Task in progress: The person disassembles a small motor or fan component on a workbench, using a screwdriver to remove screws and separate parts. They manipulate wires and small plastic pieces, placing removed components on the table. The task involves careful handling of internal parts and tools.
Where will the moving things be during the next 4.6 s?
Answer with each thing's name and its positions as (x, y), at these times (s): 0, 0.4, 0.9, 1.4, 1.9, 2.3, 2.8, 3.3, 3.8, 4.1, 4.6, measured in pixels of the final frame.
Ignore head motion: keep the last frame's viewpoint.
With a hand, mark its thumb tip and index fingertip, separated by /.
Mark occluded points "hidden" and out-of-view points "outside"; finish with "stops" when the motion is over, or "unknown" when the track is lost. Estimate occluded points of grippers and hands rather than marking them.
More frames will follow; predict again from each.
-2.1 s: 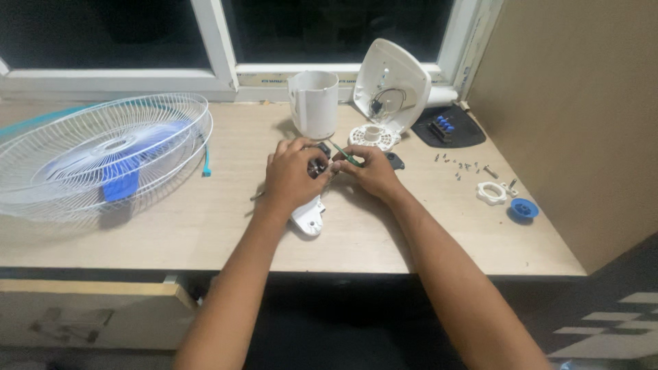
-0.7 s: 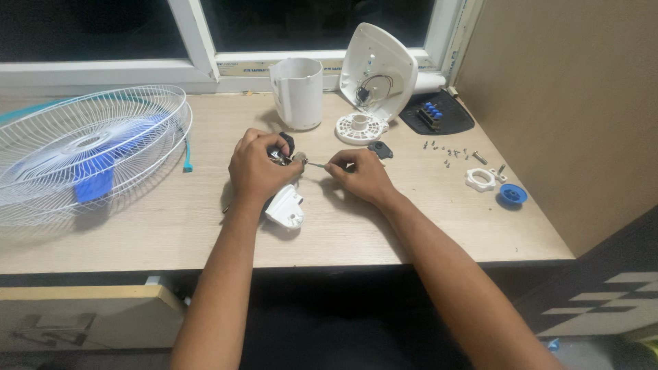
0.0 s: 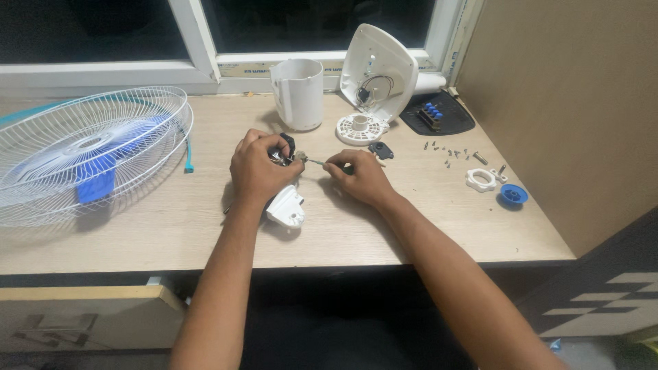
small green-handled screwdriver: (331, 166) (330, 160) (331, 158) (332, 161) (336, 150) (334, 155) (333, 157) (334, 157) (332, 163) stops
left hand: (298, 165)/(285, 159) (299, 165)/(287, 162) (299, 164)/(289, 161) (300, 163)/(290, 158) (303, 165)/(294, 156) (306, 165)/(291, 158) (304, 167)/(297, 160) (309, 152)/(295, 144) (299, 147)/(290, 139) (299, 154)/(294, 147) (299, 155)/(293, 150)
right hand: (326, 168)/(325, 166) (325, 164)/(323, 157) (327, 163)/(324, 155) (324, 164)/(324, 158) (335, 150)/(336, 156) (333, 153)/(336, 159) (331, 155)/(334, 160) (330, 155)/(333, 160) (325, 164)/(326, 160) stops

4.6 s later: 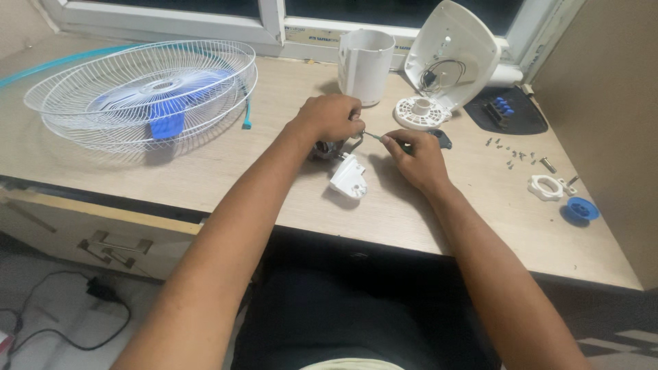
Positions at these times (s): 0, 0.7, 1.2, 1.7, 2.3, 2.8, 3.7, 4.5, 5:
right hand: (384, 140)/(385, 137) (383, 139)/(384, 138) (383, 140)/(384, 137) (383, 141)/(382, 140) (380, 142)/(381, 142) (379, 143)/(381, 137) (381, 145)/(378, 143) (381, 144)/(381, 141) (372, 148)/(384, 148)

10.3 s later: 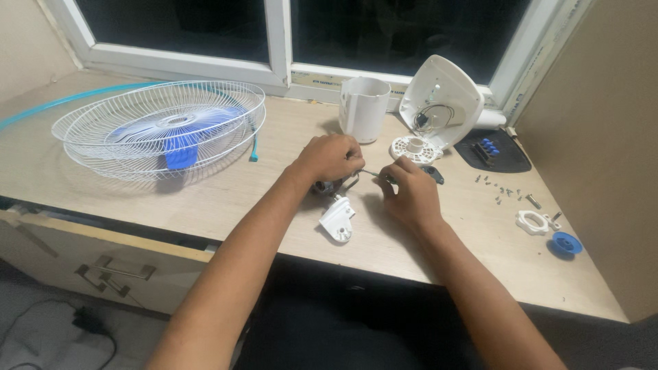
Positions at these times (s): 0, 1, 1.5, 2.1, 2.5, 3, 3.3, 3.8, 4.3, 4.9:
right hand: (377, 180)/(382, 176) (381, 179)/(375, 175) (378, 176)/(376, 169) (383, 182)/(371, 172) stops

